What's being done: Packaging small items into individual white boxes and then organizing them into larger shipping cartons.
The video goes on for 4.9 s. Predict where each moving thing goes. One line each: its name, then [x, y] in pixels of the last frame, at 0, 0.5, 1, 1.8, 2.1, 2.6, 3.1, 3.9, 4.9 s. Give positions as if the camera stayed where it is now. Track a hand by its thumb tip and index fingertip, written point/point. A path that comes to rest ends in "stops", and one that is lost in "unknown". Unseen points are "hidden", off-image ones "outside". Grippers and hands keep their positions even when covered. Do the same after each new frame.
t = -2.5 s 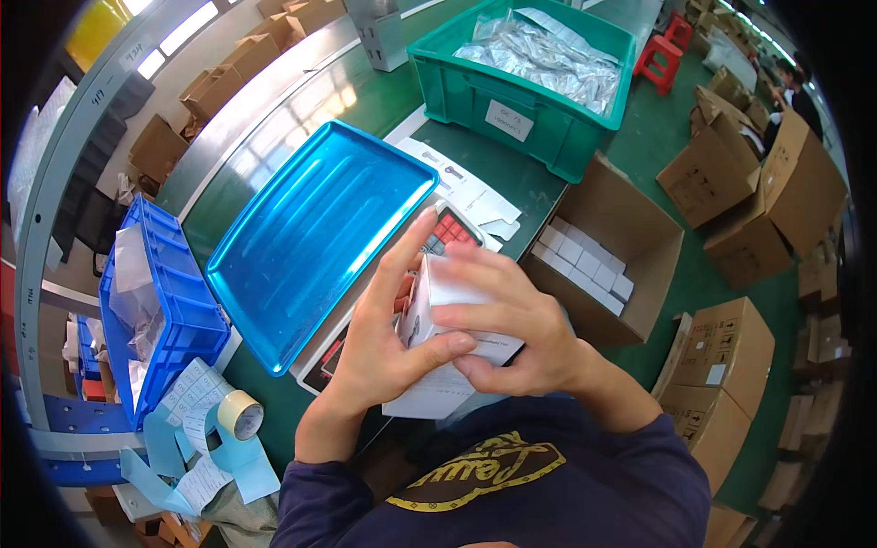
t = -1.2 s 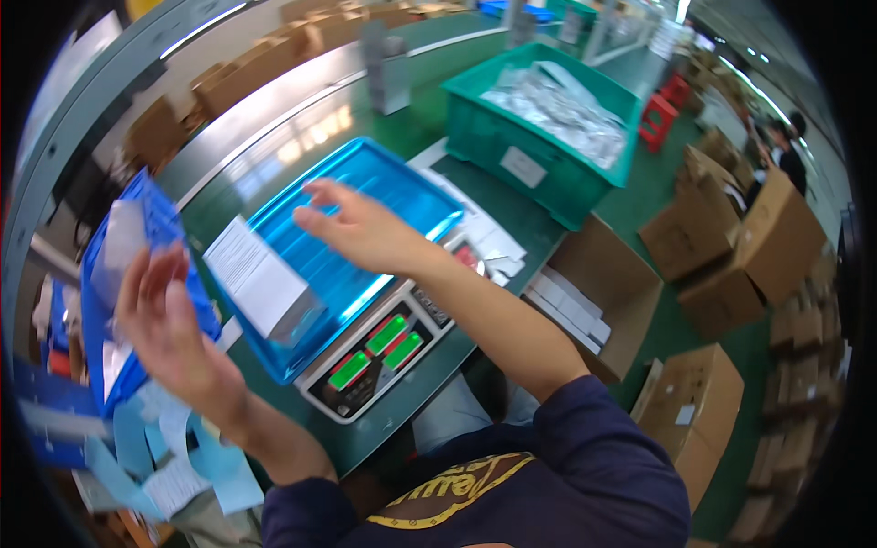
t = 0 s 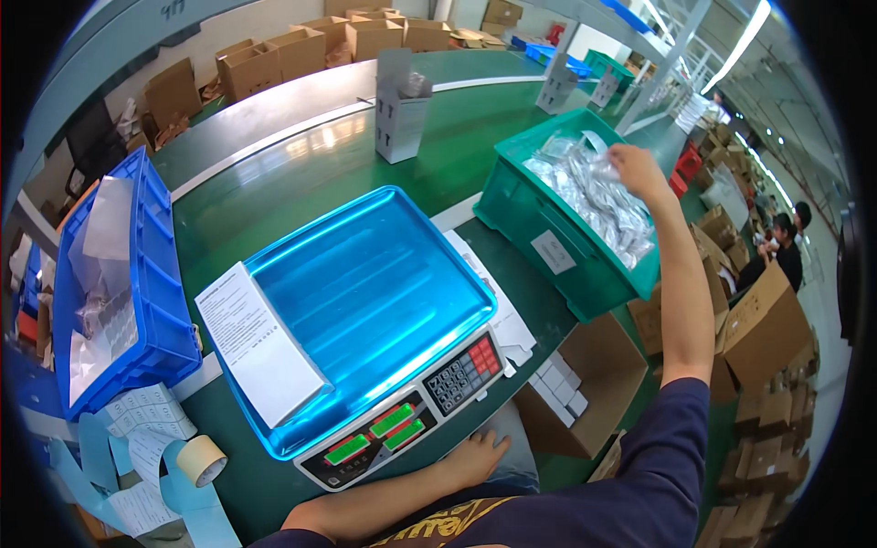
white printed product box: [401, 123] [401, 123] [378, 129] [576, 449] [569, 508] [536, 504] [515, 515] [497, 517] outside
small clear plastic accessory bag: [600, 164] [406, 73] hidden hidden hidden hidden hidden hidden hidden
left hand: [491, 464]/[504, 440] [496, 455]/[508, 435] [500, 454]/[513, 432] [557, 489]/[546, 438] [547, 525]/[526, 519] [534, 502]/[529, 443] [535, 521]/[510, 406] [526, 530]/[523, 412] [529, 538]/[461, 389]
right hand: [603, 163]/[604, 156] [406, 66]/[421, 50] [384, 129]/[398, 119] [552, 496]/[603, 479] outside/[602, 476] [563, 531]/[577, 487] [554, 510]/[552, 457] [545, 503]/[517, 465] [511, 540]/[517, 522]

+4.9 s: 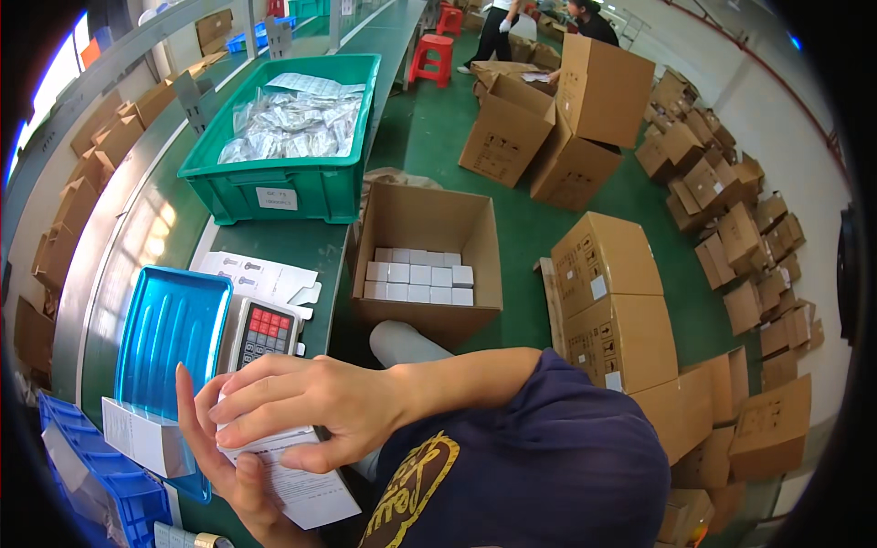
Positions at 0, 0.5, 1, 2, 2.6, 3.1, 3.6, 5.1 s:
white printed product box: [290, 466] [284, 430] [287, 439] [280, 416] [279, 418] [278, 416] [251, 413] [148, 381]
left hand: [244, 456]/[177, 369] [280, 429]/[217, 366] [269, 435]/[194, 356] [279, 428]/[202, 378] [256, 431]/[203, 403] [253, 423]/[224, 409] [220, 425]/[180, 404] [411, 376]/[406, 358]
right hand: [288, 465]/[231, 445] [276, 428]/[236, 415] [278, 425]/[228, 421] [281, 424]/[224, 384] [274, 417]/[230, 404] [269, 420]/[241, 405] [236, 399]/[206, 382] [294, 140]/[291, 130]

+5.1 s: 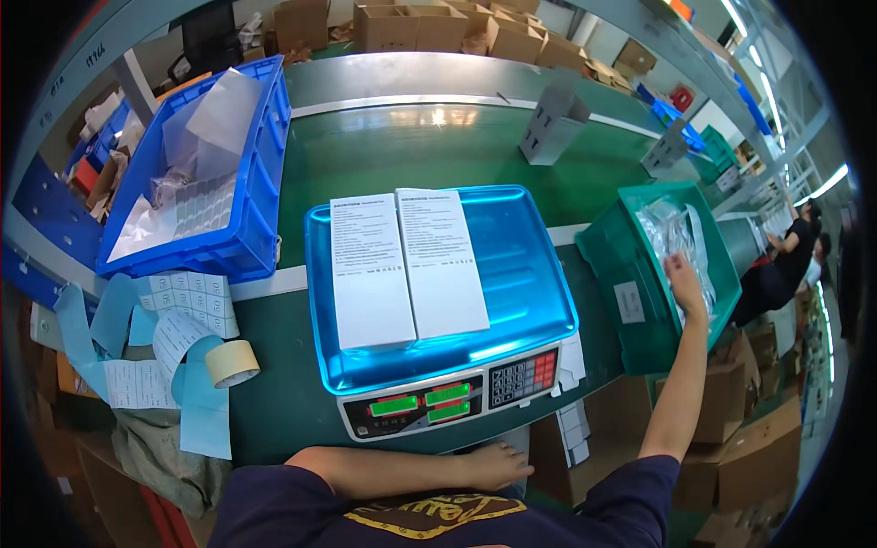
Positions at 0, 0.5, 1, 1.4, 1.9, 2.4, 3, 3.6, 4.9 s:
white printed product box: [552, 132] [552, 132] [552, 132] [552, 132] [534, 145] [654, 375] [553, 499] [552, 471] [534, 454]
small clear plastic accessory bag: hidden hidden [675, 215] [551, 100] hidden hidden hidden hidden hidden
left hand: [513, 480]/[528, 469] [505, 473]/[514, 466] [506, 470]/[512, 463] [507, 471]/[514, 463] [511, 468]/[524, 457] [586, 469]/[617, 407] outside/[597, 515] [533, 508]/[572, 470] [544, 485]/[562, 370]
right hand: [663, 270]/[667, 259] [679, 284]/[676, 258] [692, 216]/[703, 212] [553, 93]/[569, 85] [558, 152]/[563, 144] [654, 421]/[673, 419] outside/[593, 508] [556, 535]/[567, 487] [518, 499]/[584, 451]

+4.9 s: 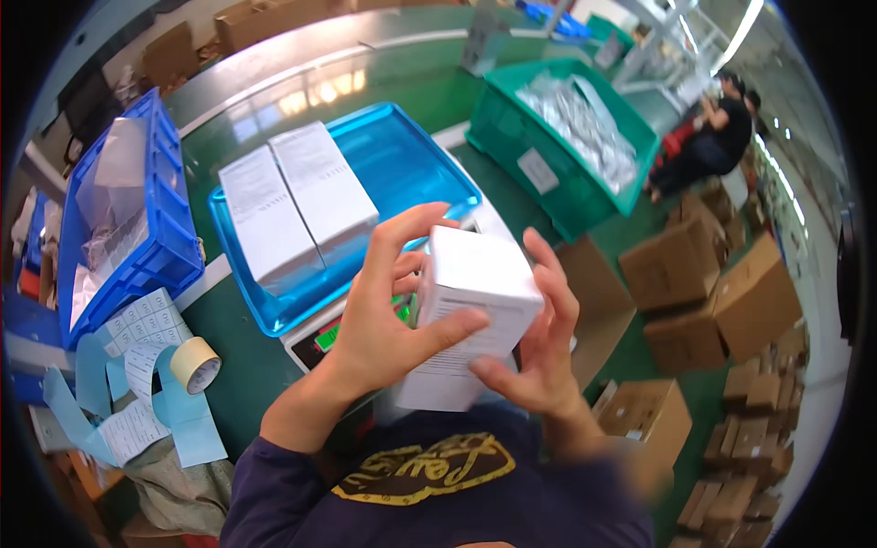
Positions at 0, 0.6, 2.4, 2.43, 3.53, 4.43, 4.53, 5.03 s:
white printed product box: [466, 315] [385, 155] [381, 162] stops
white printed product box: [482, 45] [482, 45] [482, 45] [482, 45] [482, 45] [422, 37] [436, 26] [590, 355]
small clear plastic accessory bag: hidden hidden [620, 173] [618, 175] [463, 15] hidden hidden hidden
left hand: [490, 342]/[449, 217] [527, 424]/[539, 401] [468, 379]/[480, 369] [465, 381]/[478, 372] [480, 388]/[485, 376] [485, 380]/[493, 362] [491, 373]/[498, 356] [510, 394]/[481, 276]
right hand: [473, 368]/[505, 284] [388, 122]/[397, 113] [627, 171]/[623, 157] [624, 172]/[620, 158] [466, 12]/[477, 4] [461, 81]/[459, 66] [482, 88]/[478, 70] [545, 390]/[560, 345]

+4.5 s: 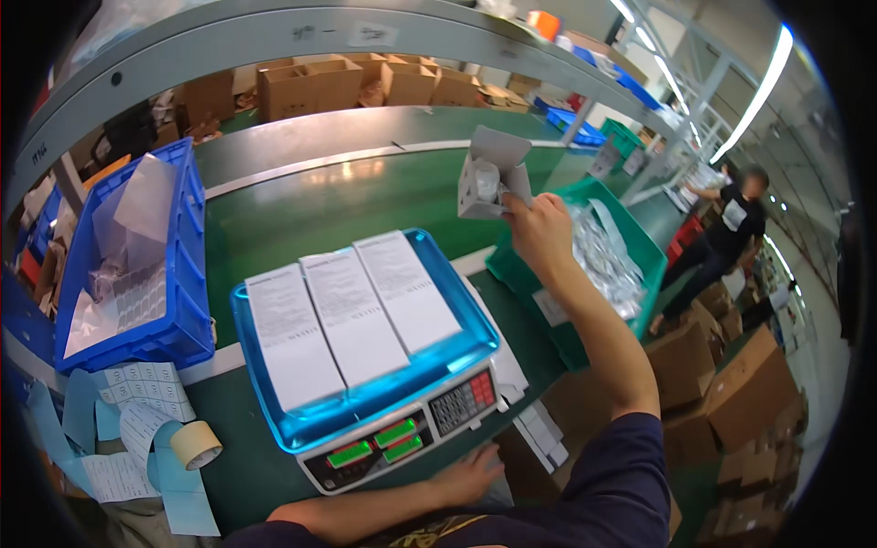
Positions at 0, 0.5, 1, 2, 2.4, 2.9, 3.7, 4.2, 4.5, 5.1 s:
white printed product box: [491, 185] [582, 497] [573, 521] [520, 490] [506, 503] [495, 501] [512, 480] [502, 290] [453, 286] [456, 285]
left hand: [488, 486]/[496, 470] [511, 517]/[497, 422] [499, 516]/[489, 444] [495, 515]/[500, 421] [500, 517]/[509, 410] [503, 512]/[515, 414] [502, 503]/[512, 470] [495, 506]/[498, 462] [517, 519]/[533, 495] [460, 495]/[470, 480]
right hand: [510, 218]/[509, 200] [545, 519]/[563, 486] [519, 515]/[551, 472] [526, 511]/[514, 453] [533, 507]/[513, 466] [516, 508]/[493, 472] [496, 498]/[538, 468] [494, 248]/[494, 232] [470, 230]/[466, 227] [591, 290]/[593, 280]

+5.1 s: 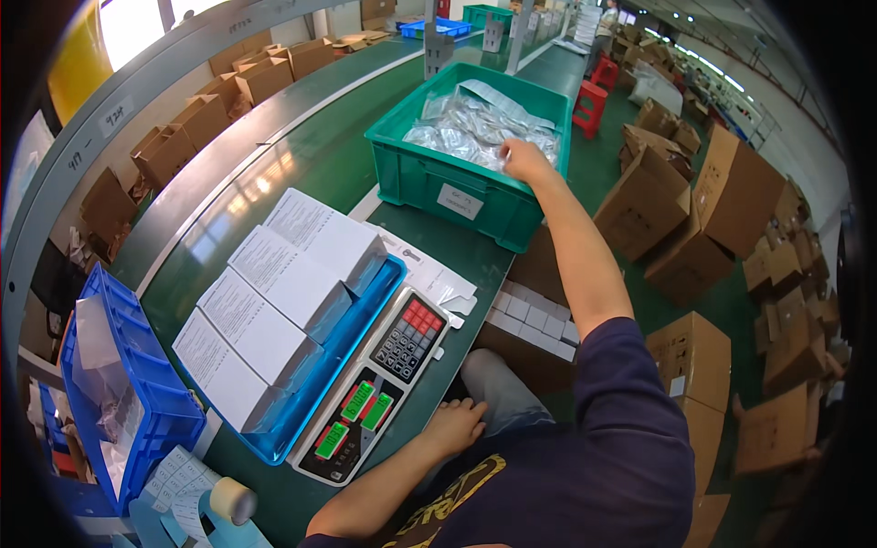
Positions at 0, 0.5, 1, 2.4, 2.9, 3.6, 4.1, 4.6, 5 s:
left hand: [481, 427]/[484, 408] [473, 428]/[477, 408] [476, 427]/[480, 407] [488, 415]/[497, 394] [478, 403]/[486, 392] [472, 401]/[479, 388] [463, 385]/[466, 367] [469, 390]/[482, 375] [477, 406]/[486, 397]
right hand: [502, 169]/[501, 159] [491, 151]/[492, 142] [493, 142]/[496, 127] [486, 141]/[502, 132] [471, 147]/[484, 137] [473, 155]/[478, 151] [588, 433]/[593, 421] [570, 521]/[576, 519] [607, 405]/[607, 398]

